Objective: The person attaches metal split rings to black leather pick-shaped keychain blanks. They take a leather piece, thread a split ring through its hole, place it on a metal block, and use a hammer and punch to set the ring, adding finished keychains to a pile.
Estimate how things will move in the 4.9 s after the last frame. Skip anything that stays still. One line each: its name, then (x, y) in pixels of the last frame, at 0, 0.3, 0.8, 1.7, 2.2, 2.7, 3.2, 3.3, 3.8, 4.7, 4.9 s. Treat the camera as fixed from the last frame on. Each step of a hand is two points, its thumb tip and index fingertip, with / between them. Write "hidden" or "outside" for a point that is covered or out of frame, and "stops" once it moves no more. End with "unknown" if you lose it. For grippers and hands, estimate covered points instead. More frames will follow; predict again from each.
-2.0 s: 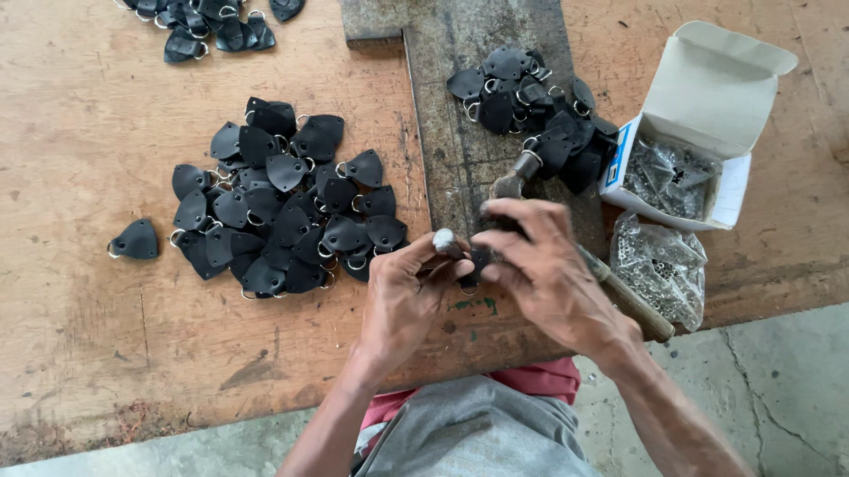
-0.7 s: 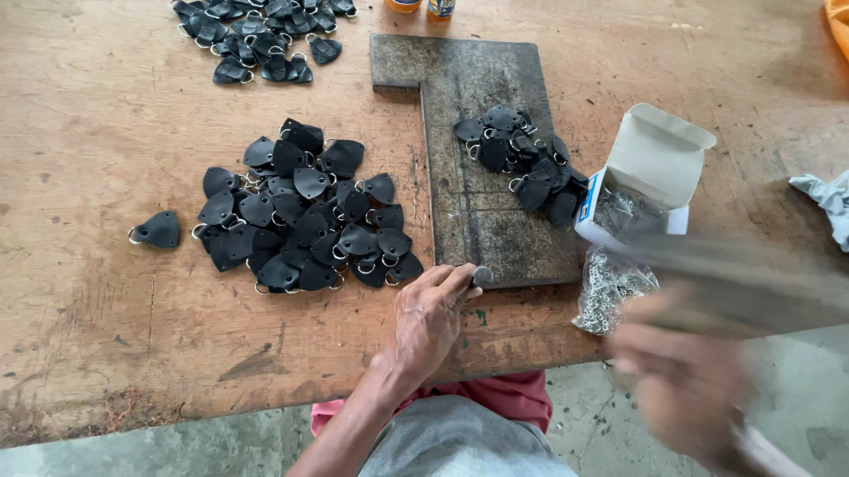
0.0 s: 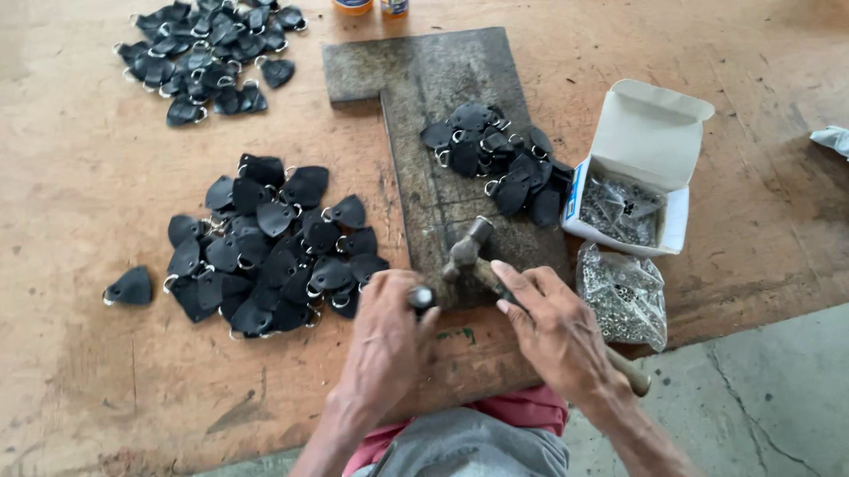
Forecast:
ball-peen hammer with wooden handle: (531, 302) (511, 307) (536, 315) stops
steel punch: (423, 299) (384, 283) (434, 298) (524, 324) (527, 327) (521, 345) (517, 343) (512, 343) (518, 337) (513, 330) (512, 333)
black leather keychain piece with ring: (443, 294) hidden hidden (393, 307) stops
black leather keychain piece with ring: hidden hidden (471, 214) (556, 316) (559, 320) (563, 336) (559, 335) stops
left hand: (431, 312)/(416, 288) (412, 272)/(385, 275) (477, 227)/(470, 198) (506, 327)/(543, 304) (508, 327)/(543, 307) (519, 339)/(546, 319) (519, 337)/(546, 315) (519, 342)/(545, 319) (502, 332)/(547, 316) (518, 329)/(545, 307) (521, 332)/(544, 309)
right hand: (502, 306)/(498, 262) (475, 312)/(475, 268) (588, 331)/(584, 311) (598, 330)/(598, 315) (595, 336)/(592, 320) (596, 331)/(589, 318) (561, 318)/(557, 297) (575, 305)/(568, 288) (558, 279)/(553, 261) (557, 306)/(558, 291) (555, 323)/(556, 306)

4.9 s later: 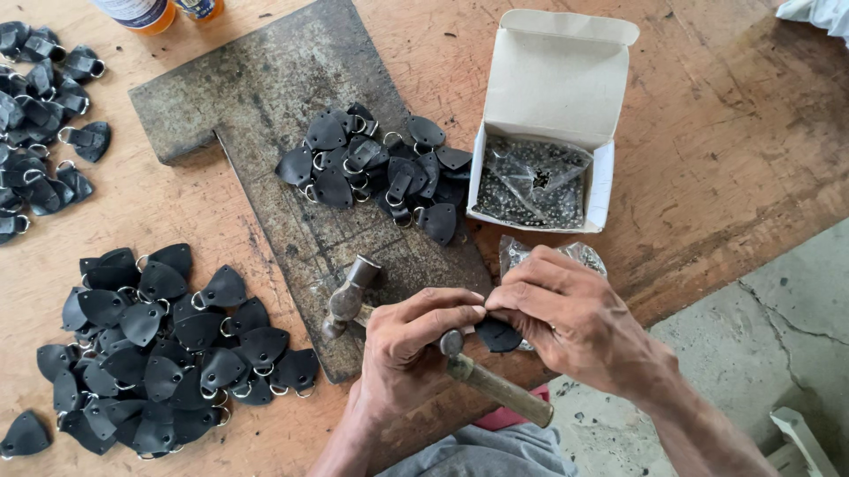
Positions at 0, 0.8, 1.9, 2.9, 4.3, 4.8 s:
ball-peen hammer with wooden handle: (440, 355) (440, 355) (440, 355) (439, 313) (479, 303) (479, 303)
steel punch: (450, 344) (434, 322) (413, 278) (360, 370) (294, 374) (322, 336)
black leather keychain piece with ring: (497, 333) (473, 304) (451, 251) (395, 337) (374, 312) (380, 318)
left hand: (464, 337)/(478, 310) (462, 322)/(450, 303) (451, 281)/(443, 276) (395, 352)/(386, 344) (285, 371)/(298, 347) (342, 347)/(331, 323)
right hand: (498, 317)/(493, 300) (509, 214)/(495, 207) (469, 269)/(461, 269) (441, 324)/(449, 278) (384, 331)/(355, 281) (393, 350)/(360, 279)

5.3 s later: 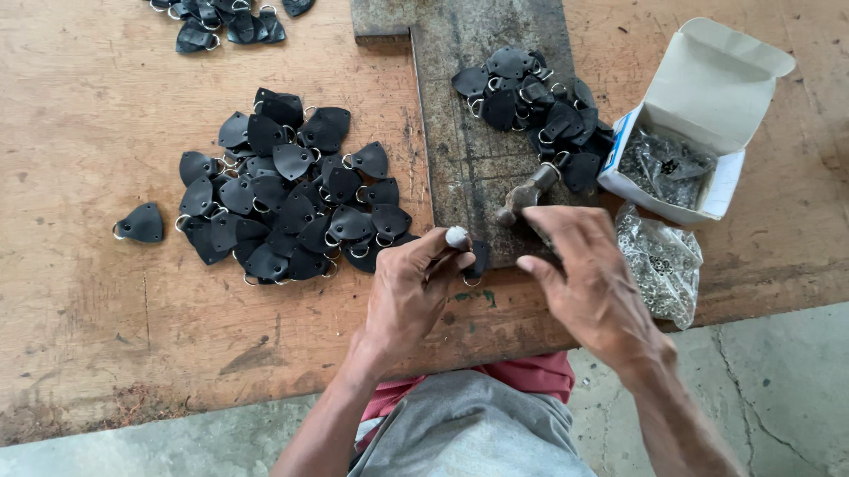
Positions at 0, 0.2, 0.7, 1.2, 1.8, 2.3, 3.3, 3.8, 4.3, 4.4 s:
ball-peen hammer with wooden handle: (581, 265) (578, 258) (602, 241) outside (619, 277) (546, 273) (553, 280) stops
steel punch: (450, 248) (464, 243) (486, 249) (494, 239) (430, 218) (434, 246) (494, 253) (525, 256) (527, 322) (525, 320)
black leather keychain piece with ring: (475, 258) (477, 256) hidden hidden (473, 246) (446, 258) (399, 232) stops
black leather keychain piece with ring: hidden hidden hidden hidden hidden hidden (539, 186) (561, 255) (577, 315) (575, 312)
left hand: (470, 256)/(460, 248) (476, 252)/(467, 243) (474, 263)/(483, 235) (488, 253)/(488, 228) (451, 236)/(441, 222) (450, 269)/(429, 245) (516, 188)/(535, 172) (523, 256)/(550, 244) (517, 318)/(566, 303) (514, 313)/(561, 298)
right hand: (517, 266)/(528, 211) (541, 264)/(572, 215) (568, 243)/(577, 221) outside/(842, 304) (581, 279)/(581, 231) (511, 270)/(508, 222) (623, 289)/(623, 276) (625, 278)/(631, 269) (572, 313)/(573, 294) (569, 308)/(569, 287)

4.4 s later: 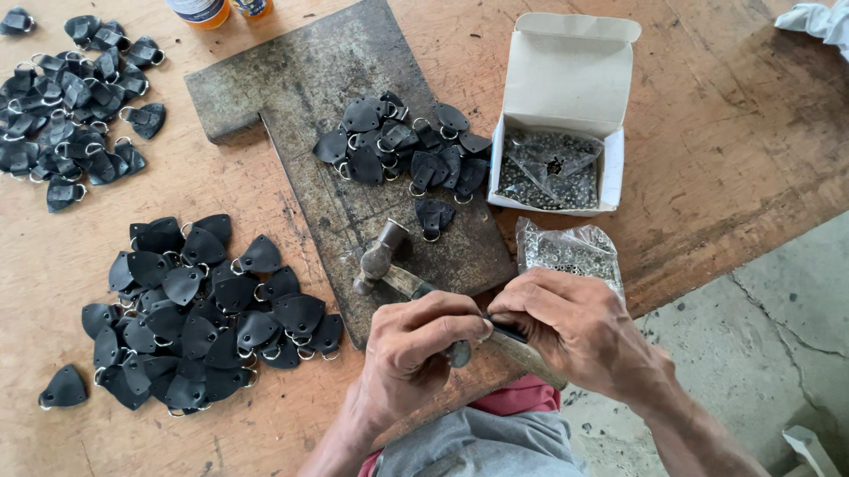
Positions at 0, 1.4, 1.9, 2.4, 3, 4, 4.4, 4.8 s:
ball-peen hammer with wooden handle: (459, 313) (459, 313) (459, 313) (459, 313) (459, 313) (482, 288) (497, 282) (497, 273)
steel punch: (458, 354) (382, 292) (390, 288) (394, 286) (404, 290) (343, 324) (373, 335) (283, 336)
black leather keychain piece with ring: (507, 330) (440, 265) (446, 260) (448, 253) (446, 251) (385, 285) (405, 295) (384, 292)
left hand: (451, 346)/(482, 325) (421, 283)/(426, 270) (430, 279)/(432, 266) (437, 279)/(441, 268) (448, 284)/(447, 274) (381, 303)/(383, 298) (404, 318)/(399, 303) (286, 330)/(289, 305)
right hand: (503, 325)/(494, 306) (571, 191)/(574, 186) (571, 173)/(572, 174) (458, 276)/(451, 268) (460, 269)/(454, 263) (458, 294)/(458, 261) (414, 309)/(400, 283) (392, 304)/(375, 268)

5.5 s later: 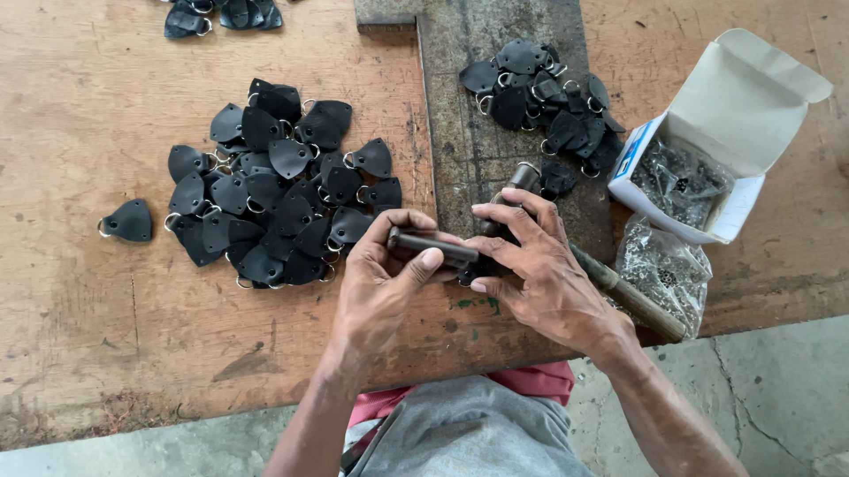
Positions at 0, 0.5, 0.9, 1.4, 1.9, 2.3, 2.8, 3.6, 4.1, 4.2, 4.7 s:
ball-peen hammer with wooden handle: (584, 262) (584, 262) (584, 262) (589, 250) (658, 272) outside (605, 264) (538, 287) (553, 302) stops
steel punch: (432, 248) (434, 245) (450, 249) (472, 250) (489, 241) (491, 244) (469, 239) (462, 240) (479, 243) (483, 244) (500, 247)
black leather keychain piece with ring: (480, 266) (479, 265) (482, 267) hidden hidden hidden hidden (370, 211) stops
black leather keychain piece with ring: (558, 178) (558, 178) (558, 178) (558, 178) (558, 178) (558, 178) (558, 178) (558, 178) (550, 178) (551, 177) (577, 239)
left hand: (438, 253)/(428, 229) (445, 258)/(444, 226) (464, 268)/(464, 252) (467, 264)/(474, 236) (485, 253)/(485, 231) (485, 255)/(486, 234) (478, 255)/(466, 239) (474, 229)/(455, 232) (508, 196)/(499, 199) (504, 205)/(500, 196) (518, 255)/(526, 237)
right hand: (473, 292)/(466, 246) (474, 291)/(464, 250) (478, 287)/(468, 241) (540, 241)/(561, 210) (644, 280)/(633, 247) (832, 379)/(807, 313) (577, 271)/(581, 211) (543, 299)/(547, 272) (627, 291)/(632, 280) (634, 291)/(635, 278) (639, 295)/(630, 276)

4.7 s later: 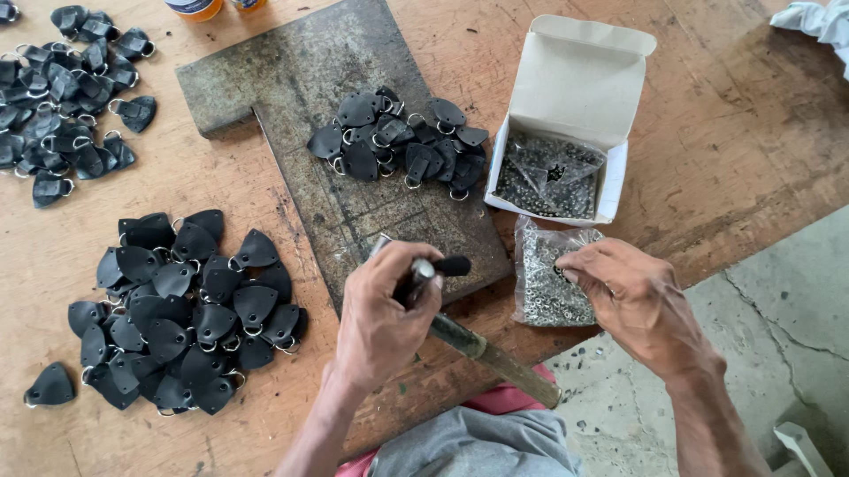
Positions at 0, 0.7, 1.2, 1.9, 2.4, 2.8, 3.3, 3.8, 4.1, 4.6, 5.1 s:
ball-peen hammer with wooden handle: (455, 335) (455, 335) (455, 335) (455, 335) (455, 335) (455, 335) (455, 335) (455, 335) (471, 301) (478, 286) (500, 290)
steel punch: (417, 280) (457, 342) (439, 304) (421, 293) (415, 268) (401, 280) (396, 301) (396, 317) (360, 322) (323, 337) (316, 318)
black leather keychain piece with ring: (451, 266) (494, 334) (481, 283) (473, 264) (458, 248) (430, 267) (412, 287) (411, 312) (372, 311) (355, 317) (347, 323)
left hand: (438, 280)/(437, 262) (449, 340)/(477, 314) (470, 303)/(471, 279) (463, 292)/(457, 256) (457, 268)/(451, 256) (450, 284)/(448, 269) (443, 302)/(439, 282) (432, 314)/(428, 304) (395, 311)/(394, 302) (352, 318)/(356, 317) (312, 321)/(314, 298)
right hand: (577, 276)/(561, 260) (493, 316)/(491, 303) (557, 226)/(549, 220) (560, 182)/(561, 176) (516, 258)/(513, 262) (466, 279)/(464, 270) (453, 289)/(460, 270) (455, 304)/(457, 272) (456, 303)/(462, 260) (388, 306)/(398, 284) (395, 319)/(384, 287)

